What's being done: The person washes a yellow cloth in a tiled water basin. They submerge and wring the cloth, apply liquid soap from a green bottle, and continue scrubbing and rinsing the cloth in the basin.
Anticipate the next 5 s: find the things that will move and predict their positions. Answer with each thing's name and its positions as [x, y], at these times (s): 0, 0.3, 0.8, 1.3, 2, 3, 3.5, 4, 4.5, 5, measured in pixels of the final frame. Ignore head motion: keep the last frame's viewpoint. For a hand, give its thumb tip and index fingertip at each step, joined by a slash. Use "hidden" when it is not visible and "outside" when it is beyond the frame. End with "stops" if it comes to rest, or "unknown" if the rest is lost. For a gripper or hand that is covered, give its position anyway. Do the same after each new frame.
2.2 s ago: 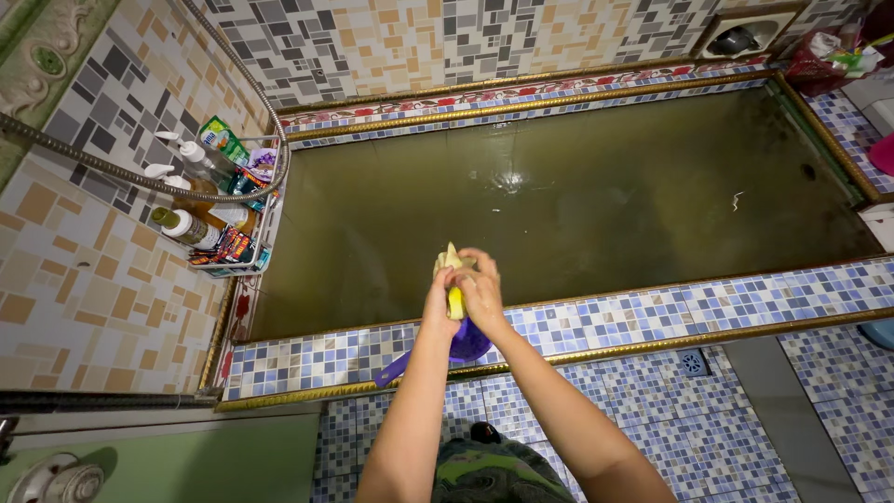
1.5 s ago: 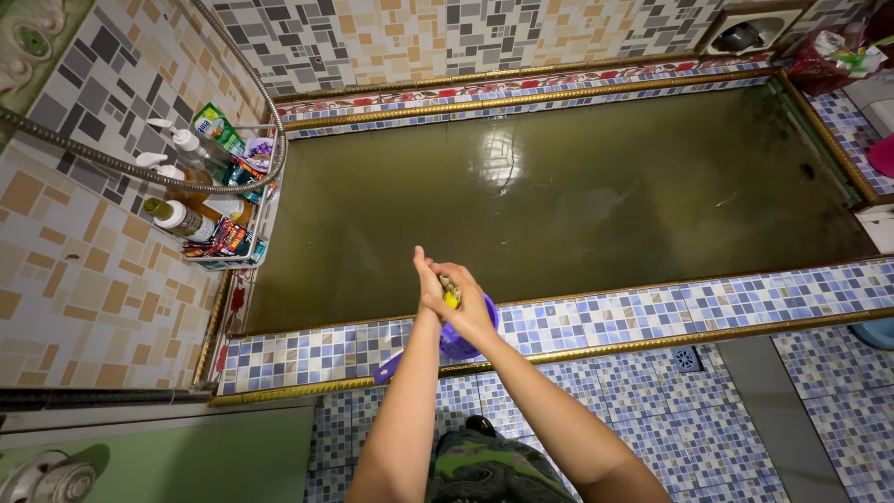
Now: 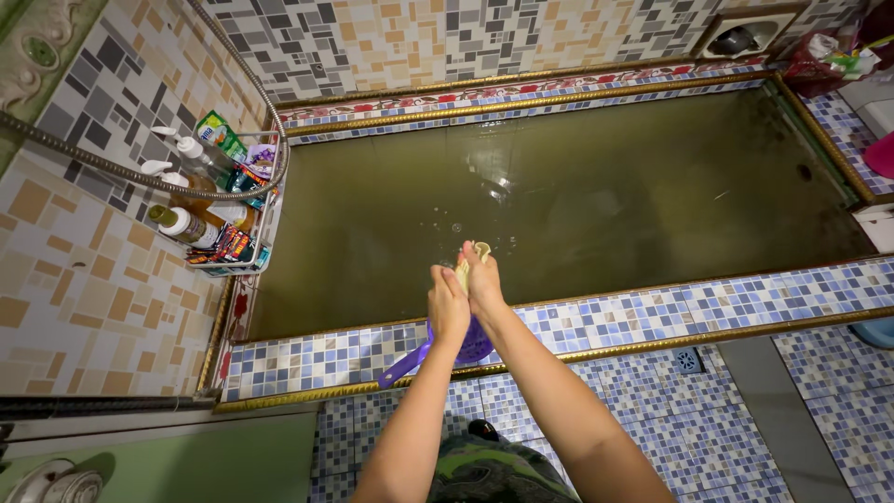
yellow cloth: [469, 265] [471, 285] [480, 296] [549, 263] [801, 225] outside outside outside outside outside
left hand: [448, 268]/[450, 274] [455, 279]/[448, 280] [458, 284]/[456, 284] [560, 258]/[540, 239] [794, 214]/[795, 232] outside outside outside [893, 294]/[884, 268] outside
right hand: [468, 243]/[464, 254] [490, 248]/[466, 267] [491, 267]/[482, 281] [570, 257]/[570, 255] [797, 264]/[789, 258] outside outside [871, 285]/[872, 290] [893, 284]/outside outside

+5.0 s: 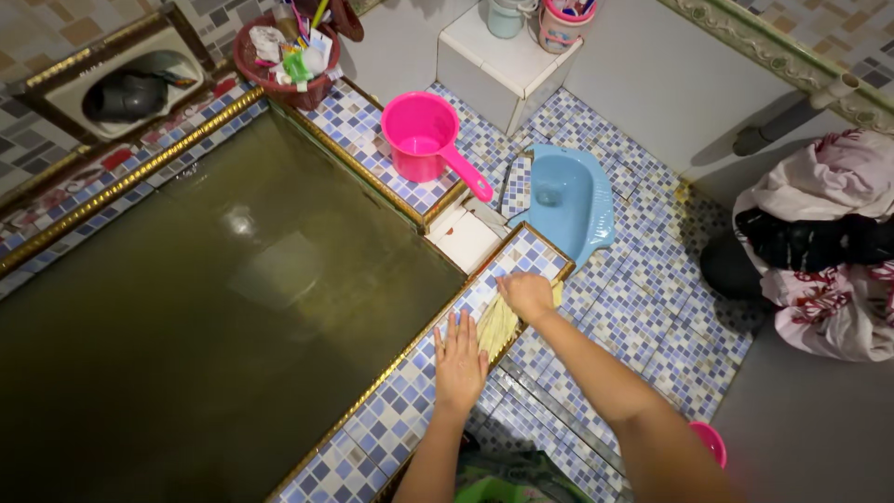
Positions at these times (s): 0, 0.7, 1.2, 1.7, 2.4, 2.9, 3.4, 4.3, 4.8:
yellow cloth: [499, 323] [486, 311] [505, 336] [463, 350] [467, 337] [470, 329] [338, 322] [304, 343] [327, 359]
left hand: [484, 350]/[470, 318] [464, 347]/[481, 343] [489, 355]/[489, 339] [495, 355]/[470, 319] [490, 365]/[466, 328] [447, 353]/[437, 341] [253, 364]/[278, 386] [281, 405]/[273, 370] [275, 410]/[271, 400]
right hand: [496, 280]/[510, 291] [467, 384]/[466, 360] [505, 302]/[519, 283] [468, 355]/[476, 351] [469, 334]/[476, 341] [498, 266]/[500, 284] [412, 245]/[411, 261] [347, 350]/[333, 334] [358, 306]/[359, 307]

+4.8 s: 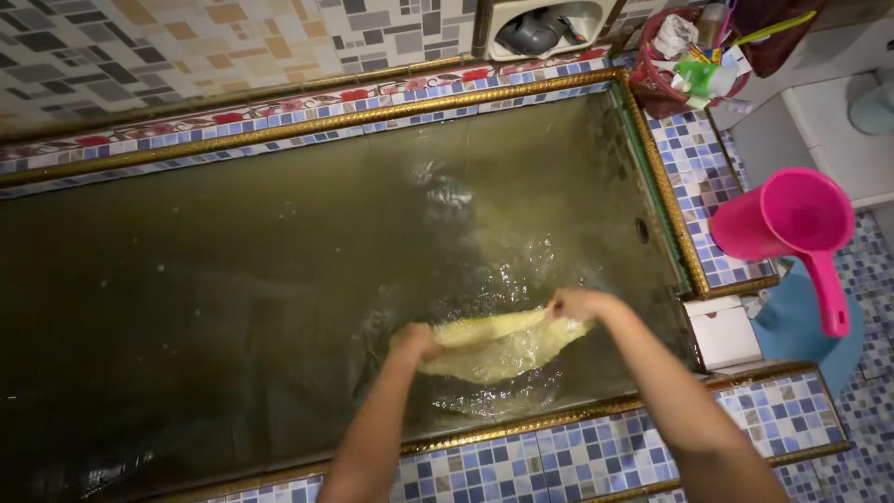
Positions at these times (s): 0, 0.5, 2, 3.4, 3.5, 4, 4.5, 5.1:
yellow cloth: [496, 345] [477, 254] [419, 299] [464, 361] [486, 351] [608, 330] [629, 337] [629, 308]
left hand: [434, 357]/[429, 344] [448, 329]/[446, 292] [411, 318]/[407, 313] [440, 311]/[459, 316] [466, 297]/[481, 304] [613, 333]/[623, 314] [643, 366]/[639, 363] [625, 356]/[606, 334]
right hand: [550, 319]/[547, 319] [510, 306]/[520, 276] [472, 329]/[467, 325] [483, 399]/[471, 379] [516, 384]/[495, 360] [632, 300]/[593, 281] [627, 310]/[631, 299] [616, 298]/[616, 296]

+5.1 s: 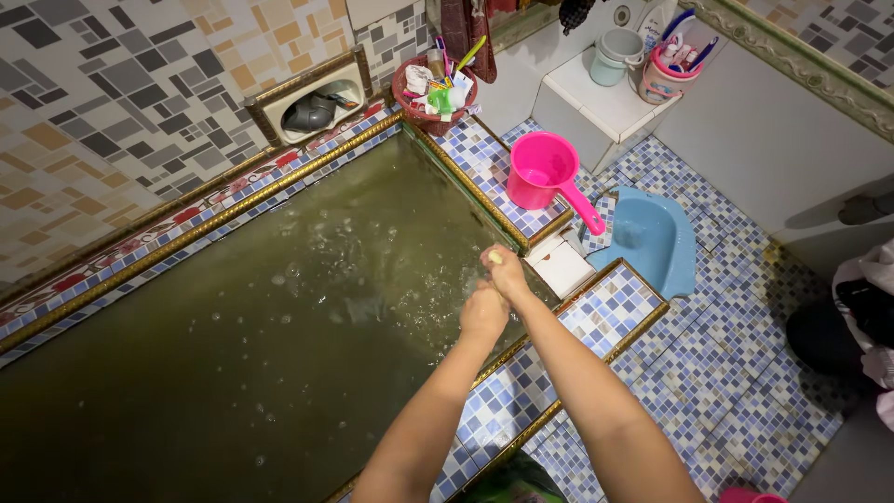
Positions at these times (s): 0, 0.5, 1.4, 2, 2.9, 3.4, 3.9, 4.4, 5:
yellow cloth: [494, 263] [501, 277] [557, 273] [531, 261] [383, 350] [390, 396] [326, 315] [310, 331] [395, 373]
left hand: [505, 301]/[486, 292] [511, 267]/[514, 286] [573, 276]/[566, 269] [538, 282]/[508, 265] [372, 337]/[372, 332] [356, 404]/[350, 408] [283, 357]/[278, 355] [301, 371]/[296, 374] [369, 410]/[366, 407]
right hand: [485, 260]/[483, 259] [493, 236]/[466, 225] [556, 215]/[558, 236] [552, 242]/[528, 251] [386, 342]/[385, 329] [398, 359]/[407, 348] [351, 264]/[348, 266] [384, 310]/[370, 311] [435, 350]/[437, 346]

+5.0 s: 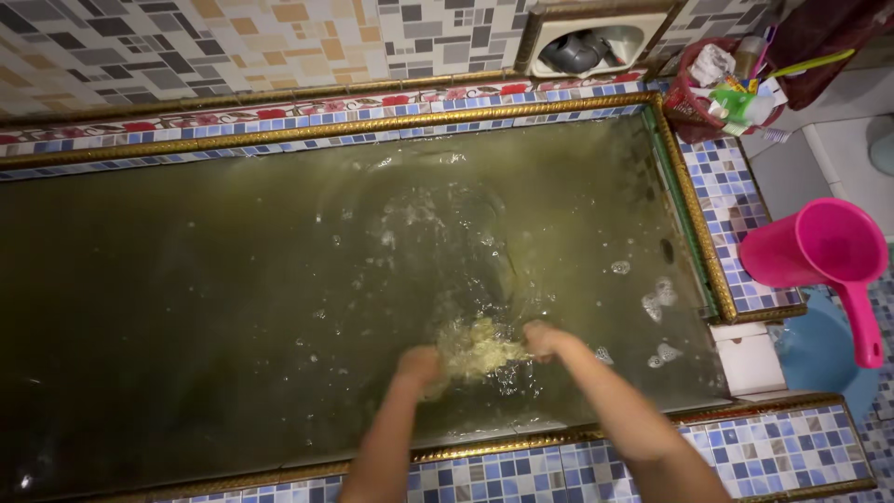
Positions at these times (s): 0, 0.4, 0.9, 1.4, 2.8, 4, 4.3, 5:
yellow cloth: [478, 349] [459, 292] [455, 242] hidden [492, 336] [475, 362] [485, 328] [478, 355]
left hand: [439, 369]/[435, 362] [396, 294]/[367, 276] [431, 310]/[448, 306] [464, 323]/[484, 331] [493, 381]/[487, 381] [488, 360]/[493, 358] [481, 331]/[509, 321] [494, 370]/[485, 376]
right hand: [529, 352]/[531, 349] [545, 255]/[557, 239] [447, 314]/[451, 290] [472, 356]/[468, 346] [506, 311]/[485, 312] [481, 329]/[465, 337] [514, 325]/[499, 315] [468, 328]/[465, 337]

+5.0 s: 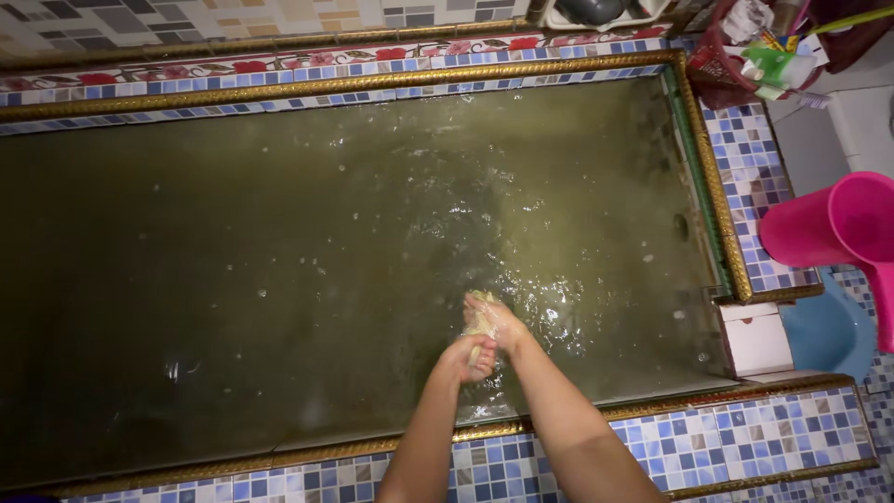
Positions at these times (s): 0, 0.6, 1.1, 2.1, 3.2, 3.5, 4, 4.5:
yellow cloth: [481, 321] [475, 328] [476, 333] [485, 331] [485, 334] [482, 350] [478, 323] [482, 318]
left hand: [497, 337]/[488, 343] [487, 348]/[477, 316] [487, 330]/[495, 336] [496, 339]/[491, 324] [478, 332]/[482, 322] [481, 321]/[479, 312] [436, 317]/[426, 327] [431, 307]/[444, 313]
right hand: [470, 294]/[467, 303] [473, 306]/[478, 314] [489, 293]/[469, 302] [477, 305]/[482, 318] [506, 298]/[491, 297] [493, 309]/[482, 309] [525, 293]/[514, 289] [520, 299]/[506, 290]

